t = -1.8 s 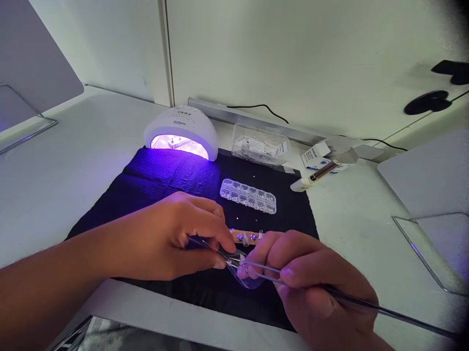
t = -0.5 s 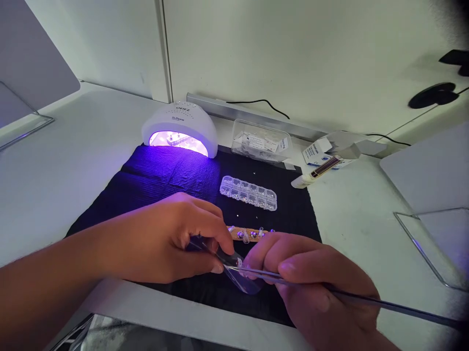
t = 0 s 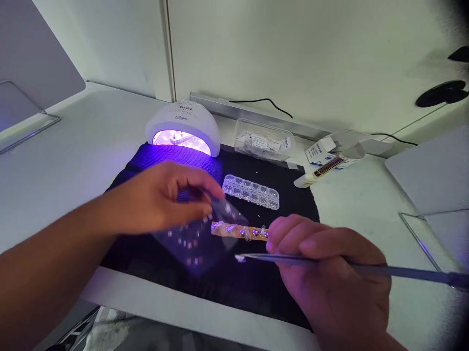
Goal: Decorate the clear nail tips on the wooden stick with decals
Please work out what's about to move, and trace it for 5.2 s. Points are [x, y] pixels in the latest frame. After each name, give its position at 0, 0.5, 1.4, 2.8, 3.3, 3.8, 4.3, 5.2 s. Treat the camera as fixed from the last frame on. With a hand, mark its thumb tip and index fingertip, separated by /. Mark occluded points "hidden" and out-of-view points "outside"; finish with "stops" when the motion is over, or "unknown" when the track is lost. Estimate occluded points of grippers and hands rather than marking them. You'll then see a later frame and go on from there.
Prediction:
purple tweezers: [355, 268] [453, 285] [358, 236] [312, 236] [310, 235] [314, 238] stops
clear decal sheet: [199, 237] [180, 194] [178, 188] stops
small white decal: [240, 258] [264, 231] [262, 225] [235, 225] stops
left hand: [212, 208]/[223, 202] [191, 177]/[205, 160] [224, 225]/[246, 217] [231, 235]/[232, 226] [234, 232]/[228, 230] stops
right hand: [304, 247]/[306, 258] [348, 226]/[338, 231] [312, 215]/[301, 219] [269, 221]/[258, 218] [268, 221]/[256, 213] [270, 225]/[260, 212] [268, 223]/[256, 213] [268, 222]/[256, 212]

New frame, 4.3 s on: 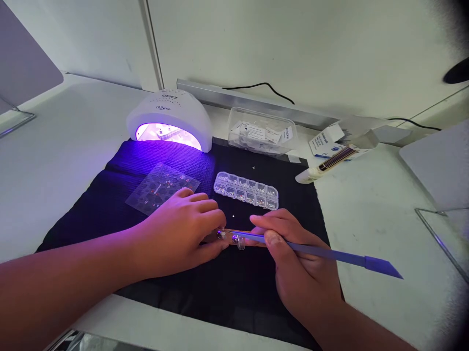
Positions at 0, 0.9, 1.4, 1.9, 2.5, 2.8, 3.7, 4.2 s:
right hand: [262, 229]/[246, 220] [262, 228]/[246, 218] [264, 228]/[250, 219] [268, 227]/[256, 220] [271, 223]/[260, 215] [266, 225]/[255, 217] [263, 226]/[250, 222] [264, 226]/[248, 220]

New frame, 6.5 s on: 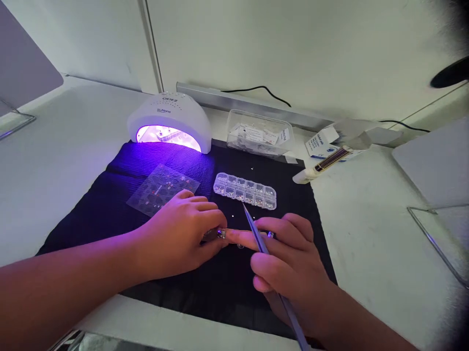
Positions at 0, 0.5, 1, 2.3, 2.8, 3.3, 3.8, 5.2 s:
purple tweezers: [273, 273] [268, 276] [263, 275] [251, 271] [264, 274] [262, 273] [258, 271] [324, 286]
wooden stick with nail tips on gold pegs: [168, 136] [168, 136] [168, 136] [168, 136] [168, 136] [168, 136] [168, 136] [157, 138]
left hand: [227, 237]/[222, 236] [222, 237]/[221, 235] [222, 236]/[221, 235] [219, 235]/[219, 239] [221, 236]/[221, 238] [222, 236]/[223, 238] [218, 241]/[220, 233] [168, 151]/[164, 141]
right hand: [248, 269]/[254, 273] [245, 259]/[248, 268] [242, 259]/[245, 269] [231, 255]/[237, 265] [238, 255]/[243, 265] [240, 253]/[242, 265] [240, 253]/[243, 265] [282, 258]/[268, 250]

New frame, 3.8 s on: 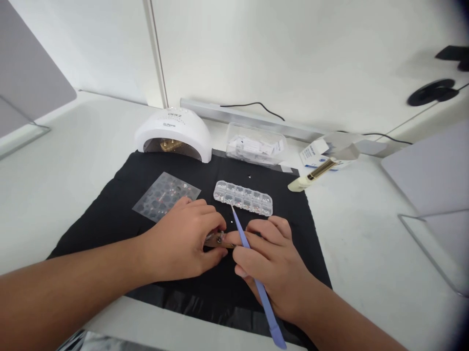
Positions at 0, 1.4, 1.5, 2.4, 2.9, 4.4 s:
purple tweezers: [256, 273] [312, 283] [311, 281] [342, 286] [351, 233] hidden
clear decal sheet: [166, 198] [166, 198] [166, 198] [166, 198] [166, 198] [181, 286]
wooden stick with nail tips on gold pegs: [171, 145] [162, 148] [164, 155] [42, 196] [53, 192] [53, 192]
left hand: [218, 245]/[220, 238] [172, 160]/[169, 150] [172, 160]/[169, 151] [3, 231]/[11, 227] [148, 211]/[144, 186] [196, 257]/[213, 243]
right hand: [239, 256]/[242, 267] [275, 259]/[263, 250] [277, 259]/[263, 249] [315, 266]/[281, 233] [334, 216]/[299, 192] unknown

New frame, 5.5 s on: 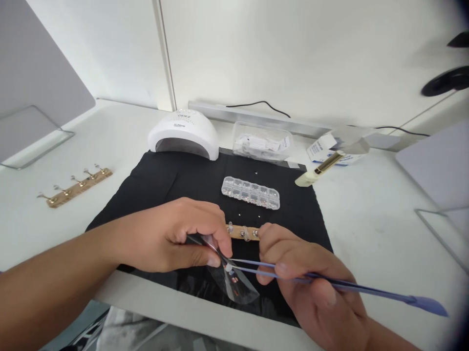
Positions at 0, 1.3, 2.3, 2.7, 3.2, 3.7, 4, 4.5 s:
purple tweezers: [336, 283] [327, 284] [326, 285] [333, 294] [360, 300] [393, 236] [375, 222] [339, 218]
clear decal sheet: [231, 275] [224, 285] [224, 288] [218, 287] [205, 271] [233, 169] [257, 130] [269, 135]
small white decal: [229, 268] [227, 283] [227, 286] [224, 288] [237, 296] [282, 234] [281, 219] [270, 226]
left hand: [219, 260]/[229, 262] [220, 272]/[226, 282] [220, 275]/[227, 285] [220, 275]/[228, 283] [221, 245]/[228, 247] [234, 136]/[232, 139] [255, 104]/[246, 100] [250, 130]/[244, 124]
right hand: [327, 286]/[276, 280] [321, 288]/[270, 290] [319, 295]/[269, 298] [310, 301]/[269, 303] [339, 297]/[297, 308] [364, 220]/[362, 223] [346, 206]/[350, 209] [320, 209]/[318, 209]

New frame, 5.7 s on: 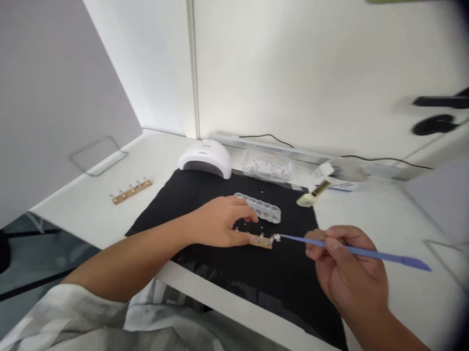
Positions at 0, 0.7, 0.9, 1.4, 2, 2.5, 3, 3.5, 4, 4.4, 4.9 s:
purple tweezers: [353, 251] [332, 250] [331, 251] [332, 243] [332, 243] [328, 247] [327, 252] [331, 256] stops
small white decal: [276, 238] [265, 235] [265, 237] [269, 233] [270, 235] [272, 237] stops
left hand: [253, 241]/[255, 227] [251, 245]/[254, 230] [252, 249]/[253, 233] [261, 250]/[265, 230] [262, 242]/[258, 235] [259, 244]/[259, 233] [261, 241]/[257, 236] stops
right hand: [325, 236]/[329, 235] [304, 237]/[302, 237] [302, 236]/[301, 236] [308, 231]/[309, 231] [311, 230]/[308, 232] [301, 234]/[298, 235] [300, 238]/[296, 236] [299, 241]/[295, 238] [299, 240]/[296, 238] [300, 241]/[296, 241] [298, 239]/[295, 237]

